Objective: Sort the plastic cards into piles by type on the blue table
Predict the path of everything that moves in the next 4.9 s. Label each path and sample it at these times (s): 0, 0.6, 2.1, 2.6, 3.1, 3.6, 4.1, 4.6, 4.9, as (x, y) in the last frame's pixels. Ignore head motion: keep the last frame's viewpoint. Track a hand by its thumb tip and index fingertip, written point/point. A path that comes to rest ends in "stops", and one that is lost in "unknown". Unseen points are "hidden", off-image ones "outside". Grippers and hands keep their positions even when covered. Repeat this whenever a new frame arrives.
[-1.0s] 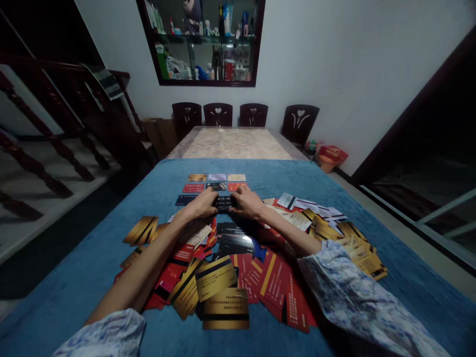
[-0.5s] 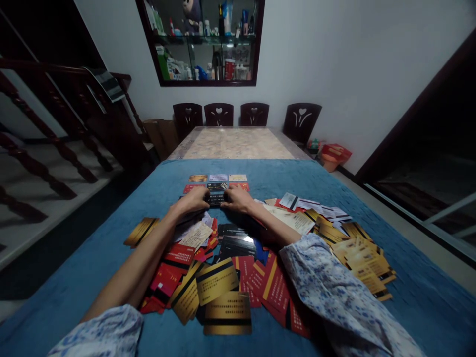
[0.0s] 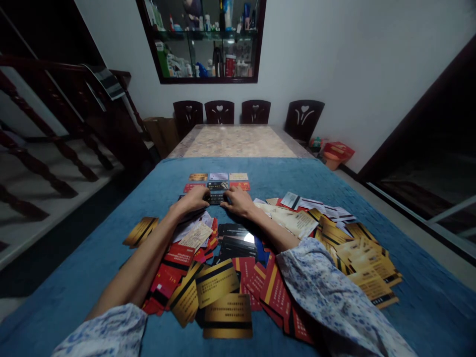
cream card: (196, 235) (196, 235) (196, 235) (196, 235) (196, 235) (196, 235) (208, 230) (210, 223) (213, 222)
left hand: (206, 205)/(210, 197) (207, 205)/(211, 199) (206, 204)/(212, 202) (203, 207)/(208, 203) (194, 215)/(199, 215) (195, 218)/(199, 224) (204, 224)/(204, 234) (199, 215)/(206, 219) (199, 220)/(207, 215)
right hand: (221, 204)/(224, 199) (221, 204)/(224, 199) (222, 204)/(224, 197) (223, 201)/(222, 194) (208, 229)/(199, 224) (209, 237)/(203, 235) (220, 226)/(219, 230) (223, 217)/(218, 217) (224, 216)/(216, 213)

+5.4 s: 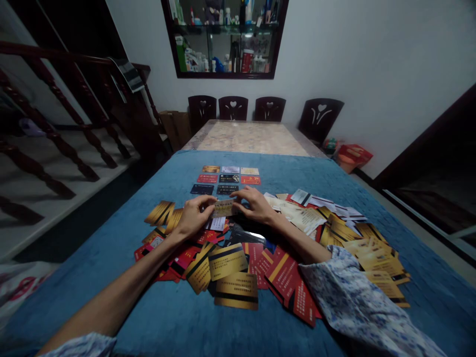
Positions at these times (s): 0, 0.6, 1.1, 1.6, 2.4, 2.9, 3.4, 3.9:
cream card: (225, 208) (226, 199) (225, 196) (231, 203) (237, 191) (245, 183) (251, 170) (252, 167)
left hand: (213, 206)/(217, 204) (215, 207)/(214, 208) (218, 207)/(217, 207) (216, 209)/(223, 192) (225, 198)/(231, 182) (236, 192)/(239, 178) (241, 178)/(243, 170) (242, 174)/(244, 171)
right hand: (234, 204)/(229, 199) (231, 208)/(227, 207) (234, 201)/(231, 201) (244, 204)/(231, 197) (242, 200)/(240, 183) (253, 191)/(251, 181) (258, 178)/(256, 174) (259, 173)/(256, 172)

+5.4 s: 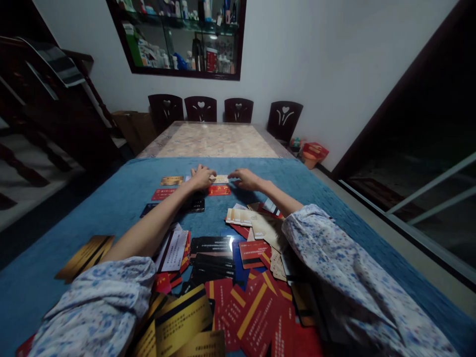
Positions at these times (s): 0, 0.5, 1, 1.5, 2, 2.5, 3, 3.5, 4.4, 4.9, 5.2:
black card with gold print: hidden hidden hidden hidden hidden (267, 228) (265, 216) (261, 214) (258, 209) (249, 204) (235, 201)
left hand: (213, 181)/(216, 178) (219, 191)/(227, 184) (255, 217)/(261, 210) (274, 244)/(280, 243) (263, 239)/(263, 231) (262, 238)/(259, 237) (254, 222)/(256, 225) (245, 215)/(255, 211) (247, 220)/(250, 203) (236, 215)/(241, 201) (223, 212)/(230, 196)
right hand: (236, 183)/(227, 179) (250, 192)/(240, 192) (269, 206)/(262, 207) (274, 211)/(268, 212) (276, 227)/(265, 219) (272, 232)/(261, 224) (272, 216)/(265, 218) (273, 214)/(262, 205) (268, 219)/(258, 201) (257, 213)/(252, 196) (245, 211)/(241, 193)

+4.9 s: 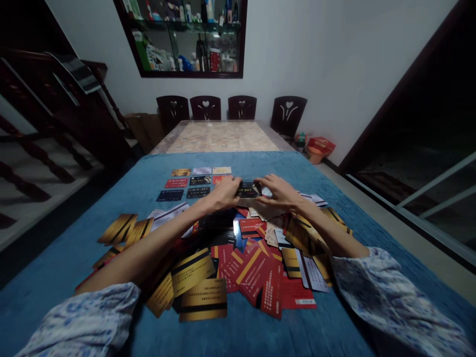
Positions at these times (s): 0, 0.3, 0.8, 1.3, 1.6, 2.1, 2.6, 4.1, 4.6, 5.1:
black card with gold print: (248, 189) (235, 187) (214, 180) (201, 178) (200, 180) (200, 179) (200, 179) hidden (197, 180) (197, 180)
left hand: (236, 198)/(241, 187) (225, 195)/(231, 183) (204, 188)/(209, 179) (192, 186)/(198, 179) (191, 185)/(197, 180) (192, 186)/(196, 182) (191, 186)/(198, 180) (213, 191)/(213, 189) (228, 213)/(222, 214) (228, 212)/(225, 212)
right hand: (256, 197)/(252, 183) (244, 195)/(241, 180) (224, 189)/(221, 178) (213, 185)/(210, 178) (210, 185)/(208, 179) (210, 185)/(208, 181) (210, 184)/(207, 181) (236, 192)/(231, 188) (231, 203)/(227, 203) (231, 204)/(229, 205)

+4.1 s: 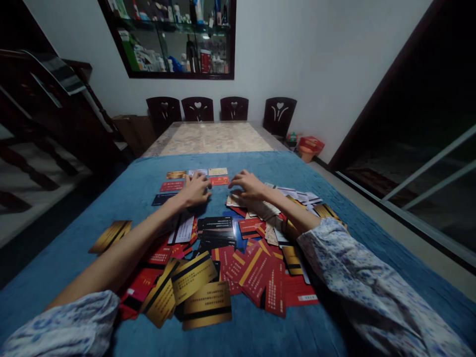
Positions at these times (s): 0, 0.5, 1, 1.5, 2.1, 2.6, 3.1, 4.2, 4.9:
blue card: hidden hidden (230, 214) (222, 210) (215, 204) (212, 195) (231, 194) stops
left hand: (210, 193)/(210, 191) (227, 214)/(220, 215) (226, 213)/(224, 214) (218, 205)/(218, 207) (207, 193)/(208, 197) (202, 182)/(208, 186) (224, 195)/(231, 188) (217, 200)/(222, 202) (219, 197)/(228, 187)
right hand: (234, 193)/(228, 190) (229, 204)/(225, 204) (229, 205)/(227, 207) (227, 209)/(224, 205) (222, 204)/(221, 201) (222, 195)/(220, 195) (236, 187)/(231, 186) (240, 183)/(241, 191) (245, 193)/(236, 183)

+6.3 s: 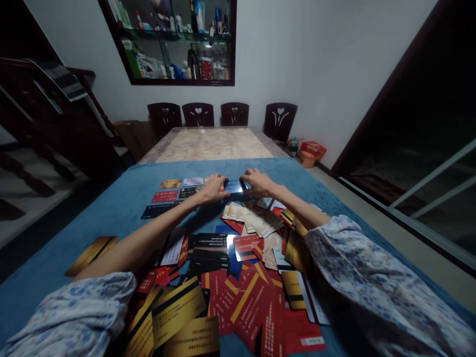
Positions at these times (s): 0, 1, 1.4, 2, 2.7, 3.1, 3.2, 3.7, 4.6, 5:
silver-blue card with magnetic stripe: (266, 202) (266, 202) (266, 202) (266, 202) (266, 202) (266, 200) (265, 200) (262, 200) (256, 194) (256, 194)
left hand: (227, 195)/(229, 182) (228, 184)/(229, 179) (227, 184)/(230, 180) (230, 185)/(232, 182) (253, 199)/(256, 195) (263, 206)/(261, 207) (264, 207)/(260, 209) (260, 208)/(253, 209) (241, 193)/(250, 192) (242, 195)/(250, 188)
right hand: (243, 194)/(240, 183) (244, 182)/(240, 177) (242, 183)/(239, 178) (245, 182)/(241, 176) (269, 195)/(262, 189) (275, 202)/(264, 197) (277, 204)/(264, 197) (269, 205)/(262, 199) (267, 193)/(259, 188) (268, 199)/(259, 188)

